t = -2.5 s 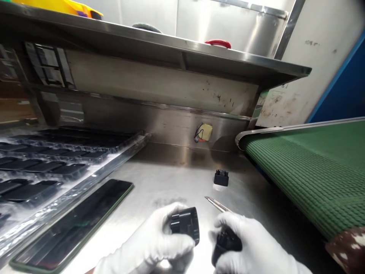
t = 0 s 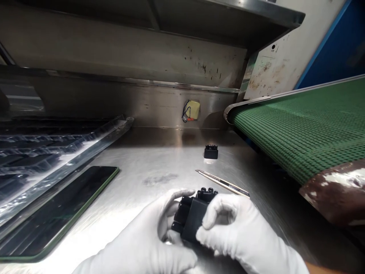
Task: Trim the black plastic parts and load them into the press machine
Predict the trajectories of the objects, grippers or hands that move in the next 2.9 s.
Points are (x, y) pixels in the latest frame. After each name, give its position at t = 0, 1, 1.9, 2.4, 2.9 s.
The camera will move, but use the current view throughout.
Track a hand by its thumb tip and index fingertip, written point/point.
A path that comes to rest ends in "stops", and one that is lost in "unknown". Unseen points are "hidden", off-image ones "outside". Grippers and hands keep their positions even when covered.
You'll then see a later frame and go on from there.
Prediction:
black plastic connector housing: (191, 218) (182, 224) hidden hidden hidden
left hand: (200, 261)/(206, 199) (194, 249)/(188, 214) unknown
right hand: (194, 248)/(208, 232) (208, 243)/(205, 235) unknown

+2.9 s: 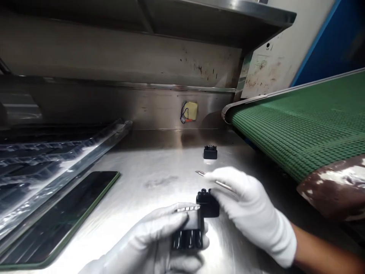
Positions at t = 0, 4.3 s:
slim utility knife: (220, 183) (218, 171)
right hand: (215, 191)/(203, 181) (221, 176)/(212, 159)

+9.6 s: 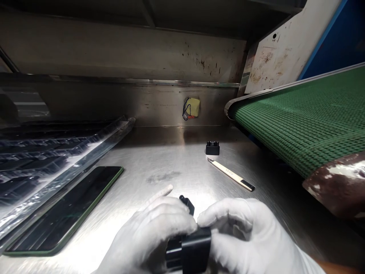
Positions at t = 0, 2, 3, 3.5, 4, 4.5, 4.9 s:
black plastic connector housing: (186, 205) (182, 215) hidden hidden hidden hidden hidden
black plastic connector housing: (190, 250) (213, 223) hidden hidden hidden hidden hidden
left hand: (194, 257)/(197, 235) (186, 230)/(183, 188) unknown
right hand: (196, 258)/(197, 231) (205, 260)/(208, 222) unknown

